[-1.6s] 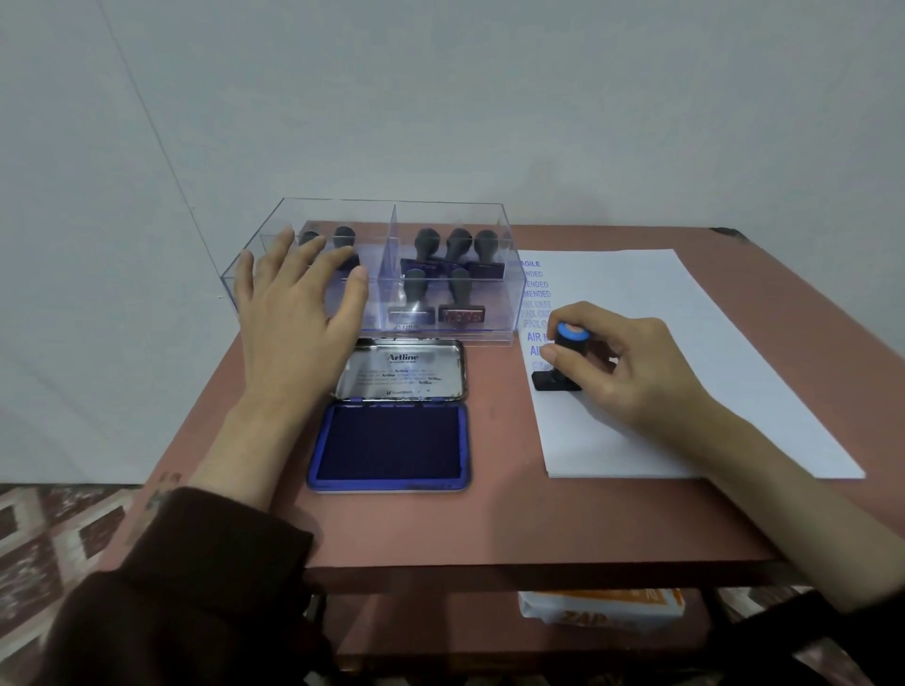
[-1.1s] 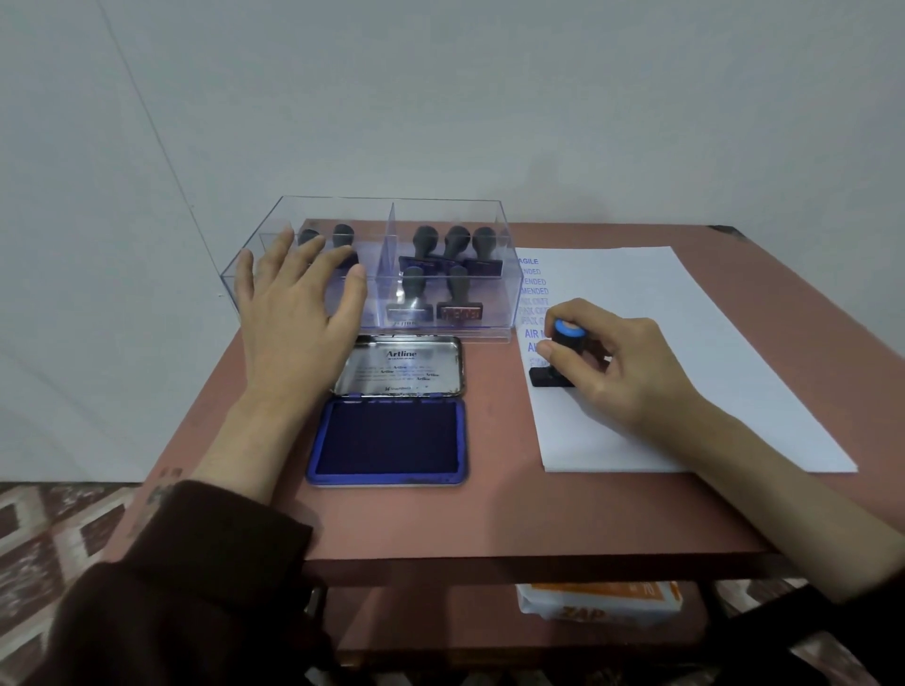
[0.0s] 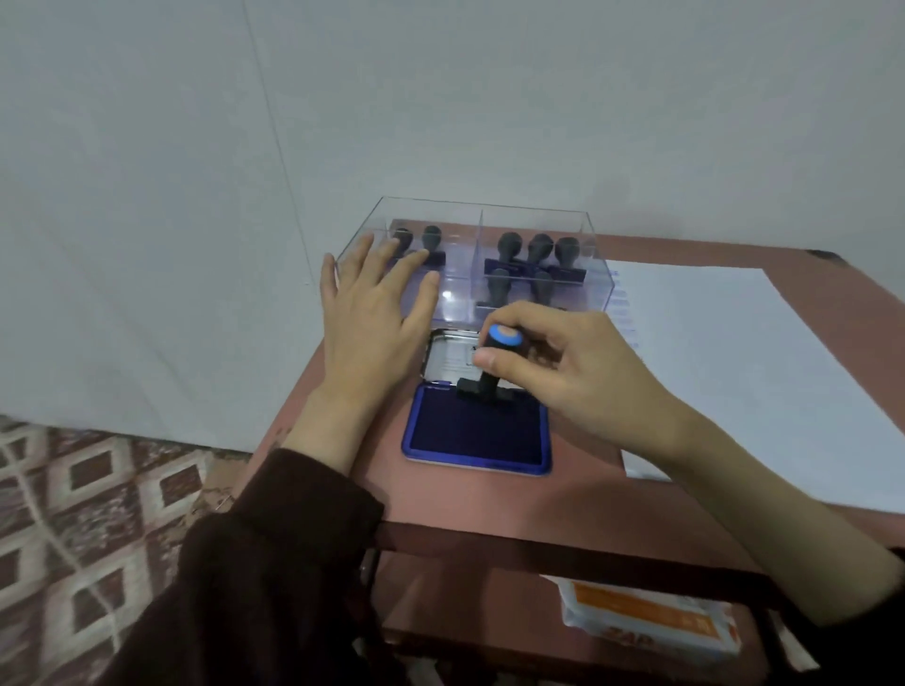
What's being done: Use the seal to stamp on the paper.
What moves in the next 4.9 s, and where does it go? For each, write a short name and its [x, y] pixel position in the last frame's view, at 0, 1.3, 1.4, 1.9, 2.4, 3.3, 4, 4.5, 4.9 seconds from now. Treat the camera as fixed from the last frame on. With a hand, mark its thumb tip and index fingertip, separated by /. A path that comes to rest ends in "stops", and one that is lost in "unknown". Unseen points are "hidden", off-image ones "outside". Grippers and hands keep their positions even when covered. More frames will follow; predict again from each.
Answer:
black stamp with blue cap: [493, 368] [479, 397] [479, 398] [480, 396] [626, 329] [668, 376] [664, 384] stops
left hand: [431, 274]/[424, 247] [430, 274]/[423, 245] [432, 274]/[425, 247] [433, 280]/[419, 240] [500, 273]/[509, 251] [672, 527]/[665, 467] [676, 531]/[662, 484] [681, 515]/[661, 487] [686, 511]/[653, 485]
right hand: [474, 352]/[484, 355] [463, 388]/[464, 380] [463, 386]/[468, 381] [461, 387]/[467, 381] [622, 307]/[626, 305] [644, 363]/[641, 354] [637, 373]/[659, 376] [637, 373]/[652, 376] [636, 375]/[651, 378]

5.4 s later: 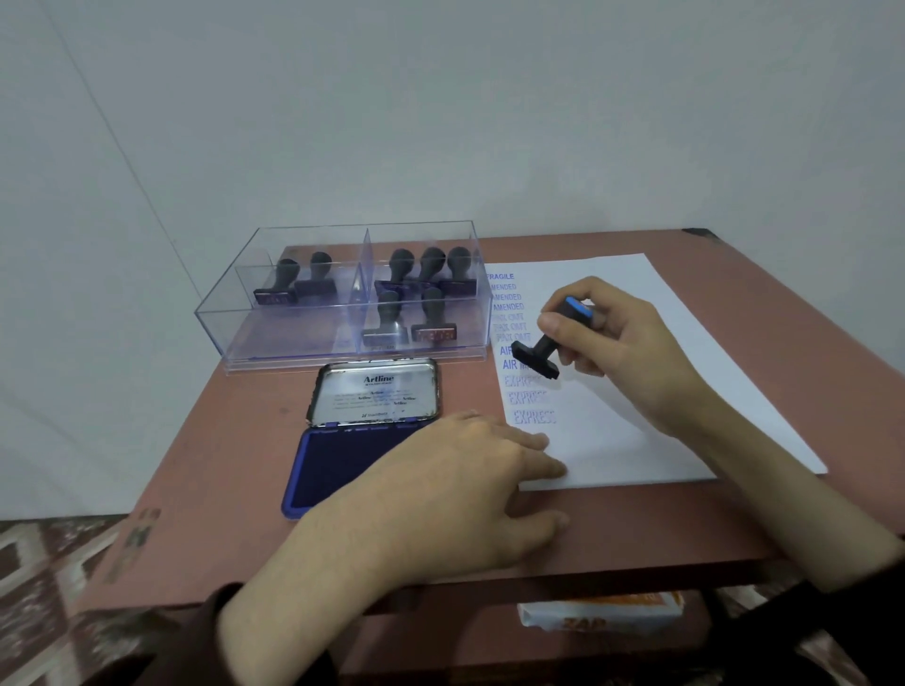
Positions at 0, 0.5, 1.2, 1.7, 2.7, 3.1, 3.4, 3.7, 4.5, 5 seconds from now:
black stamp with blue cap: [550, 339] [545, 337] [322, 195] [339, 256] [345, 275] stops
black stamp with purple cap: [400, 272] [400, 272] [400, 272] [400, 272] [400, 272] [400, 272] [400, 272] [391, 269] [369, 302] [372, 430]
left hand: [578, 502]/[590, 440] [472, 371]/[488, 363] [247, 282]/[235, 256] [248, 291]/[238, 257] [249, 291]/[243, 260] [249, 291]/[243, 261] [248, 291]/[242, 261] [248, 291]/[242, 261] [293, 294]/[290, 267] [309, 303]/[304, 284]
right hand: [537, 323]/[547, 325] [541, 317]/[551, 313] [309, 185]/[315, 173] [329, 247]/[341, 224] [334, 254]/[345, 242] [390, 225]/[406, 219] [389, 256]/[413, 244] [376, 254]/[394, 255] [360, 277]/[352, 266] [332, 425]/[341, 398]

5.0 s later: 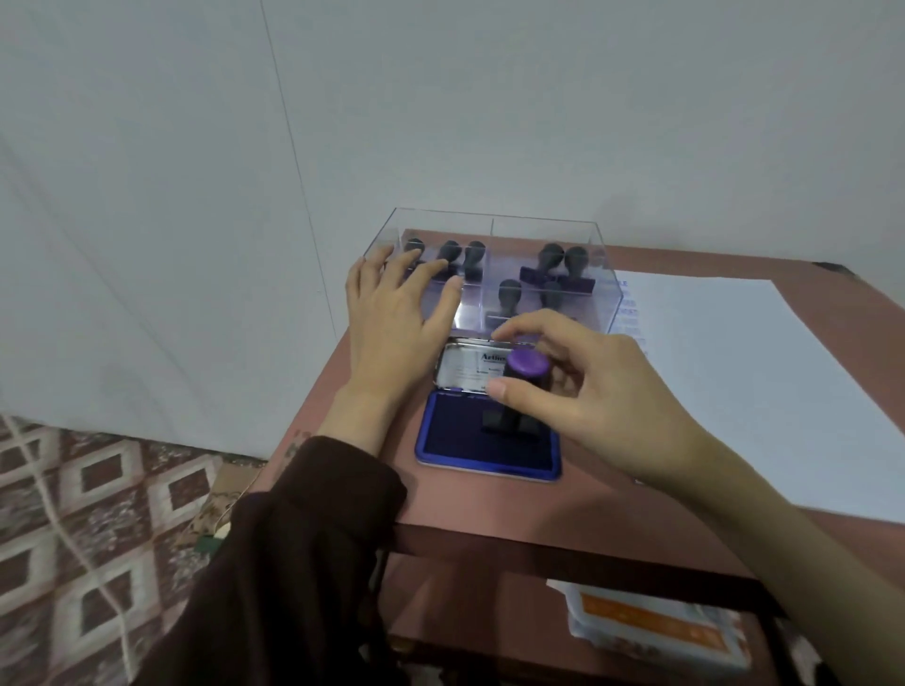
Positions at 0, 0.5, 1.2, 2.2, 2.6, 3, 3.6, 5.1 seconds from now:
black stamp with purple cap: [518, 395] [499, 390] [489, 399] [489, 399] [503, 390] [693, 353] [687, 400] [669, 411]
left hand: [454, 276]/[442, 261] [452, 276]/[442, 258] [453, 274]/[442, 260] [454, 276]/[443, 261] [455, 275]/[445, 262] [554, 319]/[564, 308] [583, 395]/[624, 399] [595, 390]/[624, 403]
right hand: [486, 383]/[493, 361] [463, 378]/[491, 381] [466, 381]/[480, 381] [468, 384]/[473, 366] [475, 371]/[481, 363] [690, 320]/[686, 309] [658, 380]/[653, 358] [648, 391]/[643, 374]

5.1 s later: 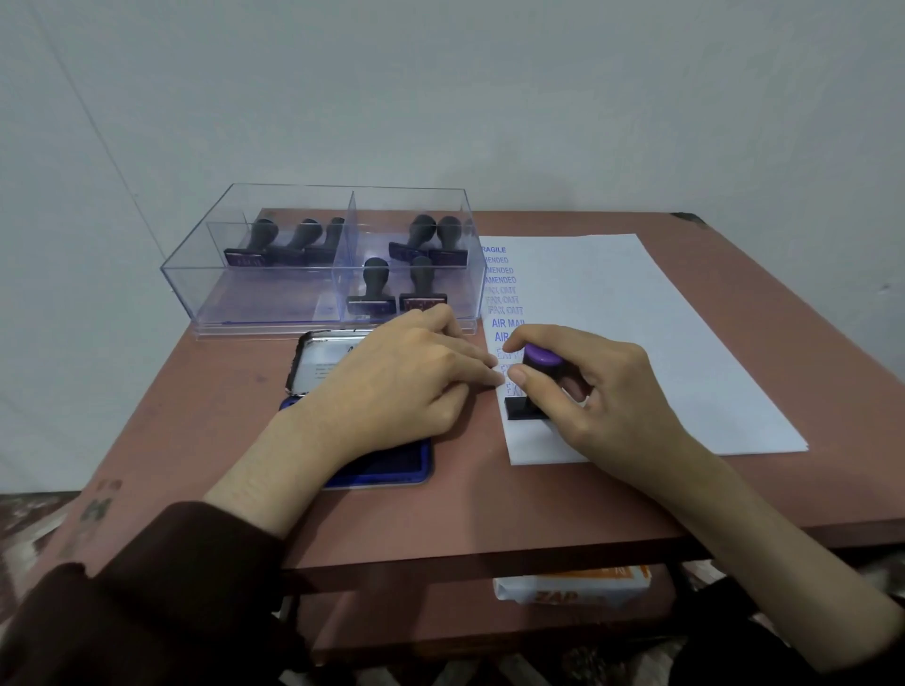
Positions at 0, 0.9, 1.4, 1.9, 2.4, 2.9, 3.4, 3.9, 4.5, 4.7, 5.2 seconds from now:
black stamp with purple cap: [534, 385] [565, 355] [498, 348] [356, 394] [336, 406] [337, 409] [338, 411] [338, 411] [353, 390] [491, 333] [561, 391]
left hand: [462, 372]/[500, 379] [463, 373]/[502, 377] [330, 265]/[338, 234] [319, 270]/[313, 247] [318, 269]/[313, 249] [318, 269]/[313, 249] [318, 270]/[311, 253] [316, 271]/[312, 254] [319, 275]/[313, 243] [372, 295]/[379, 270] [512, 387]/[509, 363]
right hand: [515, 365]/[509, 348] [566, 318]/[552, 303] [479, 323]/[483, 304] [311, 377]/[330, 369] [290, 396]/[316, 385] [304, 398]/[313, 377] [306, 397]/[314, 376] [306, 397]/[313, 374] [315, 367]/[323, 361] [488, 291]/[480, 284] [536, 368]/[534, 345]

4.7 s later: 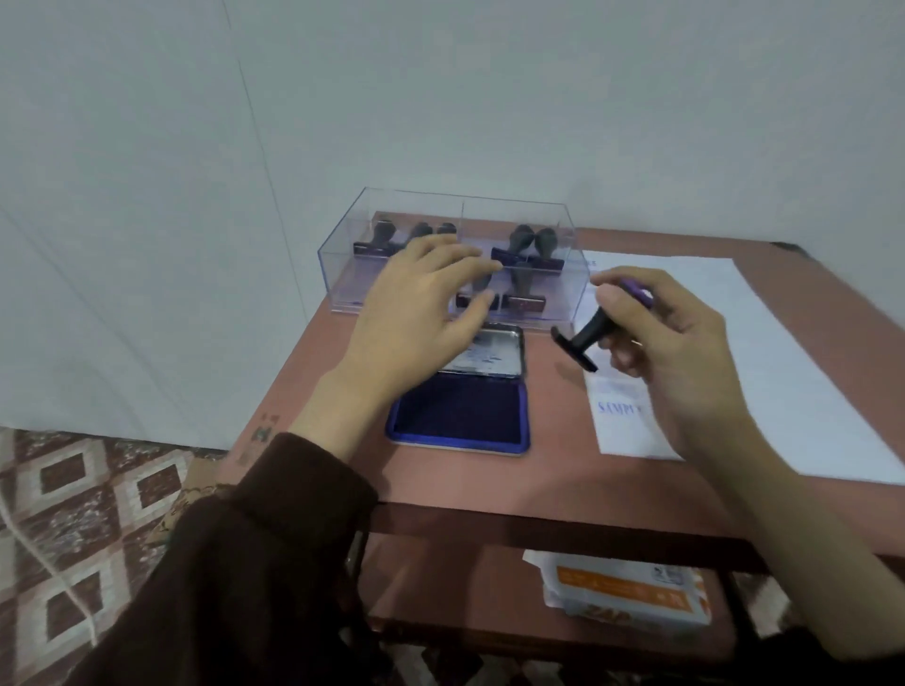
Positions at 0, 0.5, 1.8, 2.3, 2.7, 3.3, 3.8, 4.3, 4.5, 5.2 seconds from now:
black stamp with purple cap: [595, 330] [661, 388] [638, 403] [638, 403] [669, 371] [666, 347] [545, 167] [483, 221] [478, 232] [474, 241]
left hand: [489, 287]/[492, 268] [600, 386]/[597, 365] [603, 387]/[598, 369] [607, 389]/[597, 372] [605, 388]/[598, 366] [604, 365]/[601, 347] [445, 226]/[441, 234] [441, 233]/[442, 238] stops
right hand: [597, 292]/[591, 285] [636, 365]/[633, 345] [614, 392]/[612, 372] [615, 389]/[615, 372] [645, 342]/[644, 335] [650, 314]/[652, 313] [533, 140]/[531, 130] [463, 199]/[489, 191] [459, 210]/[482, 204] [493, 209]/[504, 205]

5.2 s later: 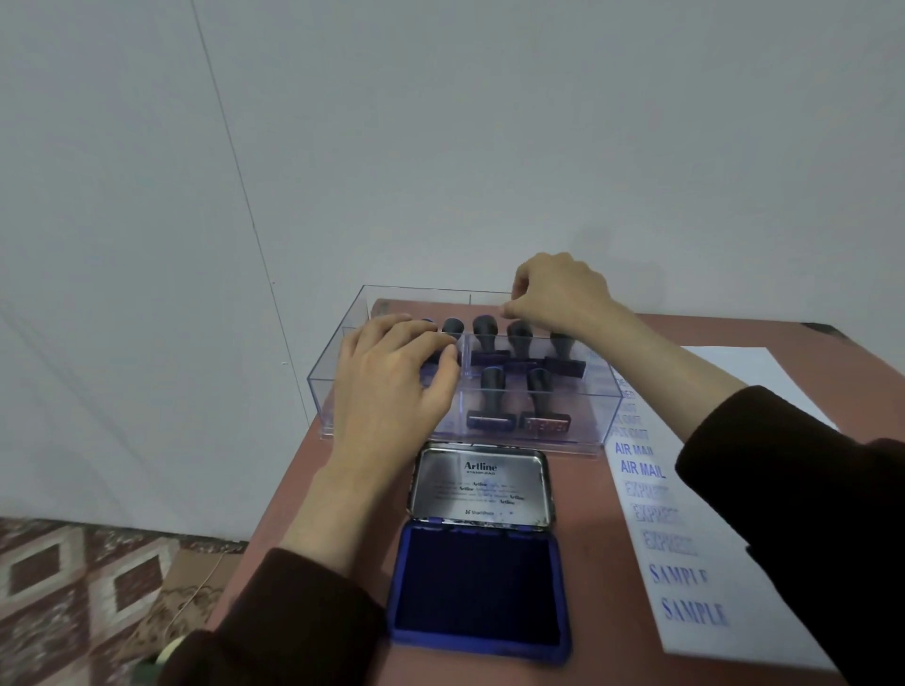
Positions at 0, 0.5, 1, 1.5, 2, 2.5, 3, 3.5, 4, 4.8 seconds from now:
black stamp with purple cap: [520, 344] [525, 340] [512, 295] [494, 500] [478, 549] [476, 560] [476, 562] [477, 561] [483, 540] [701, 312]
left hand: [448, 346]/[450, 351] [448, 346]/[449, 354] [446, 344]/[443, 349] [417, 447]/[424, 448] [413, 457]/[421, 439] [412, 456]/[423, 438] [411, 458]/[422, 440] [413, 456]/[420, 438] [413, 458]/[422, 442] [746, 514]/[732, 430]
right hand: [506, 306]/[518, 299] [514, 329]/[521, 316] [502, 260]/[518, 271] [480, 480]/[482, 469] [436, 548]/[467, 529] [443, 556]/[457, 538] [442, 553]/[459, 536] [441, 553]/[457, 534] [448, 518]/[467, 520] [715, 287]/[715, 285]

